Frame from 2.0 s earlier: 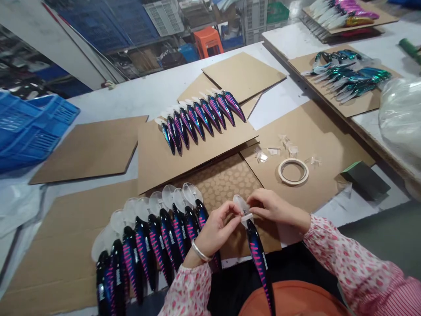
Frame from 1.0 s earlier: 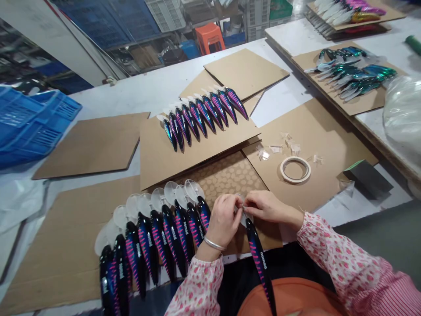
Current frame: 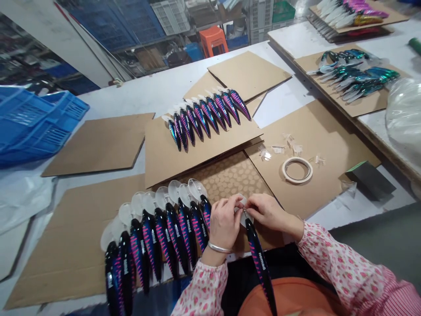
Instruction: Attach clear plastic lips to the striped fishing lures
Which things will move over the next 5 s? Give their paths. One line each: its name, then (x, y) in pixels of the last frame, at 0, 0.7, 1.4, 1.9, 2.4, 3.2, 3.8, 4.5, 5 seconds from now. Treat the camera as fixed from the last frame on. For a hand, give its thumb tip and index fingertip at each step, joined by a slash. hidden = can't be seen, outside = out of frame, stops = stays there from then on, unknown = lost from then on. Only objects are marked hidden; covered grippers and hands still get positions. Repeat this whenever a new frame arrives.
blue and pink striped fishing lure: (257, 252) (255, 251) (256, 253) (256, 255) (219, 235) (207, 220) (225, 205) stops
blue and pink striped fishing lure: (181, 132) (181, 132) (181, 132) (181, 132) (181, 132) (187, 148) (270, 230) (278, 235) (278, 235)
roll of masking tape: (297, 170) (297, 170) (297, 170) (297, 170) (297, 170) (297, 170) (297, 170) (282, 200) (288, 199)
left hand: (239, 209)/(244, 200) (238, 210)/(239, 212) (240, 214)/(241, 208) (240, 208)/(239, 201) (239, 231)/(228, 210) (240, 223)/(228, 205) (268, 215)/(269, 199) (266, 209)/(268, 204) (267, 217)/(267, 215)
right hand: (248, 209)/(247, 211) (244, 209)/(245, 211) (244, 209)/(246, 214) (250, 239)/(248, 222) (226, 206)/(220, 204) (200, 167)/(196, 161) (290, 211)/(285, 205) (284, 216)/(284, 217) (285, 207)/(279, 209)

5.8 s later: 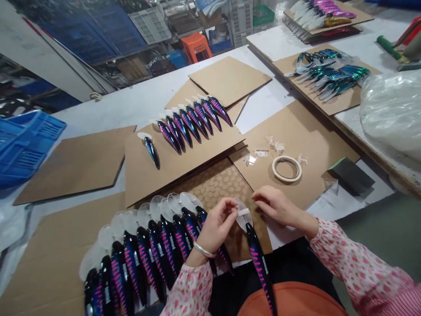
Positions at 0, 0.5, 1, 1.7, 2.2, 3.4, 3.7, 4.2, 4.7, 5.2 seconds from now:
blue and pink striped fishing lure: (257, 255) (254, 256) (255, 257) (252, 258) (252, 259) (253, 260) (251, 264) (221, 227) (215, 214) (215, 214)
blue and pink striped fishing lure: (220, 110) (220, 110) (220, 110) (220, 110) (220, 110) (220, 110) (220, 110) (220, 110) (216, 112) (254, 215)
left hand: (237, 210)/(238, 208) (240, 219)/(241, 215) (239, 213)/(241, 207) (234, 216)/(238, 208) (236, 215)/(237, 209) (235, 216)/(235, 207) (235, 216)/(234, 205) (241, 238)/(227, 216) (235, 228)/(228, 212) (237, 225)/(232, 207)
right hand: (258, 200)/(253, 201) (245, 213)/(245, 214) (242, 215)/(242, 212) (242, 212)/(240, 213) (242, 215)/(238, 218) (245, 217)/(245, 220) (257, 277)/(246, 242) (223, 215)/(214, 209) (224, 122)/(221, 115) (266, 251)/(260, 237)

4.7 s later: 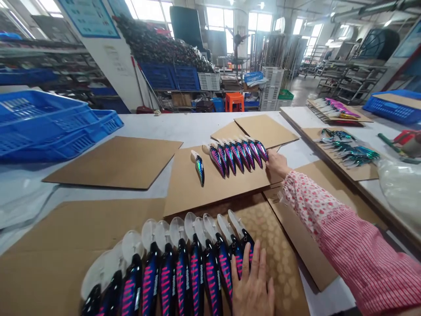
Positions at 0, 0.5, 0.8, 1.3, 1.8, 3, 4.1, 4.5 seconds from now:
blue and pink striped fishing lure: (262, 152) (292, 260) (299, 286) (319, 298) (319, 298) (315, 311) outside outside
roll of masking tape: (320, 218) (320, 218) (320, 218) (313, 246) (314, 253) (323, 219) stops
left hand: (271, 272)/(266, 249) (280, 266)/(276, 243) (304, 275)/(298, 255) (308, 259)/(304, 239) (305, 270)/(306, 269) (295, 260)/(292, 260) (280, 253)/(285, 250) (279, 251)/(284, 249)
right hand: (268, 162)/(267, 155) (309, 314)/(300, 291) (323, 258)/(321, 262) (326, 264)/(325, 268) (323, 269)/(319, 269) (295, 257)/(295, 256) (285, 256)/(285, 259) (284, 256)/(284, 259)

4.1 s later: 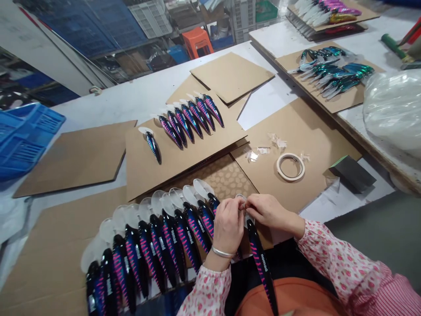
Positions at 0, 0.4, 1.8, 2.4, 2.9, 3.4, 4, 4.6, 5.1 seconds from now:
blue and pink striped fishing lure: (258, 252) (257, 253) (256, 253) (255, 255) (229, 218) (225, 199) stops
blue and pink striped fishing lure: (213, 109) (213, 109) (213, 109) (213, 109) (213, 109) (230, 147) (264, 225) (268, 230) (268, 230)
roll of masking tape: (290, 167) (290, 167) (290, 167) (290, 167) (290, 167) (290, 167) (290, 167) (276, 196) (282, 196)
left hand: (241, 209)/(245, 205) (239, 208)/(244, 205) (239, 215)/(241, 207) (239, 210)/(242, 203) (248, 230)/(239, 208) (244, 226)/(241, 208) (264, 217)/(266, 202) (263, 208)/(264, 195) (259, 215)/(262, 217)
right hand: (248, 208)/(249, 211) (247, 209)/(247, 211) (247, 210)/(247, 215) (260, 263)/(250, 232) (230, 185)/(227, 186) unknown

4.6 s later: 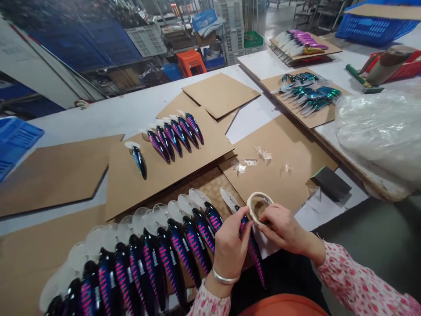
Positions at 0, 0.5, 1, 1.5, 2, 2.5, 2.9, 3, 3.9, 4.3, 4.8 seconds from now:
blue and pink striped fishing lure: (252, 246) (252, 246) (252, 246) (258, 257) (257, 258) (256, 258) (254, 259) (254, 259) (254, 262) stops
roll of masking tape: (261, 208) (267, 208) (276, 183) (274, 170) stops
left hand: (248, 221)/(248, 208) (244, 229)/(247, 230) (232, 221)/(234, 221) (238, 212)/(238, 211) (238, 224)/(241, 223) (234, 217)/(238, 215) (232, 217)/(237, 207) (232, 218)/(238, 208) (231, 221)/(235, 205) (234, 224)/(236, 217) (234, 221)/(236, 211)
right hand: (260, 226)/(263, 228) (263, 221)/(258, 221) (273, 184)/(269, 186) (255, 202)/(251, 202) (243, 216)/(242, 218) (242, 217)/(239, 217) (243, 218)/(241, 219) (242, 218)/(240, 220) (241, 222)/(241, 227) (241, 221)/(242, 226) (245, 225)/(246, 226)

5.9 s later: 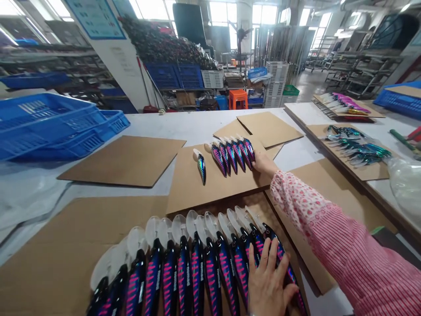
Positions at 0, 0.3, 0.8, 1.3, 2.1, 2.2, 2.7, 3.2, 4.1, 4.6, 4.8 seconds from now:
blue and pink striped fishing lure: (279, 255) (284, 241) stops
blue and pink striped fishing lure: (250, 151) (266, 169) (308, 273) (330, 282) (338, 282) (338, 282) (338, 282) (332, 301) (325, 299) stops
roll of masking tape: (326, 210) (326, 210) (326, 210) (326, 217) (340, 246) (341, 248) (346, 218) (340, 211) stops
left hand: (292, 282)/(290, 255) (291, 276)/(290, 253) (308, 265)/(310, 248) (318, 261)/(318, 242) (318, 259)/(319, 261) (319, 260)/(319, 261) (308, 245)/(310, 247) (308, 235)/(306, 237) (297, 238)/(300, 239) (294, 237)/(300, 236) (292, 237)/(299, 238)
right hand: (254, 160)/(252, 154) (273, 188)/(265, 176) outside/(311, 307) (327, 228)/(326, 230) (339, 257)/(330, 257) (338, 256)/(329, 257) (346, 222)/(338, 221) (312, 238)/(308, 235) (305, 239)/(304, 239) (306, 241)/(304, 242) (305, 239)/(301, 242)

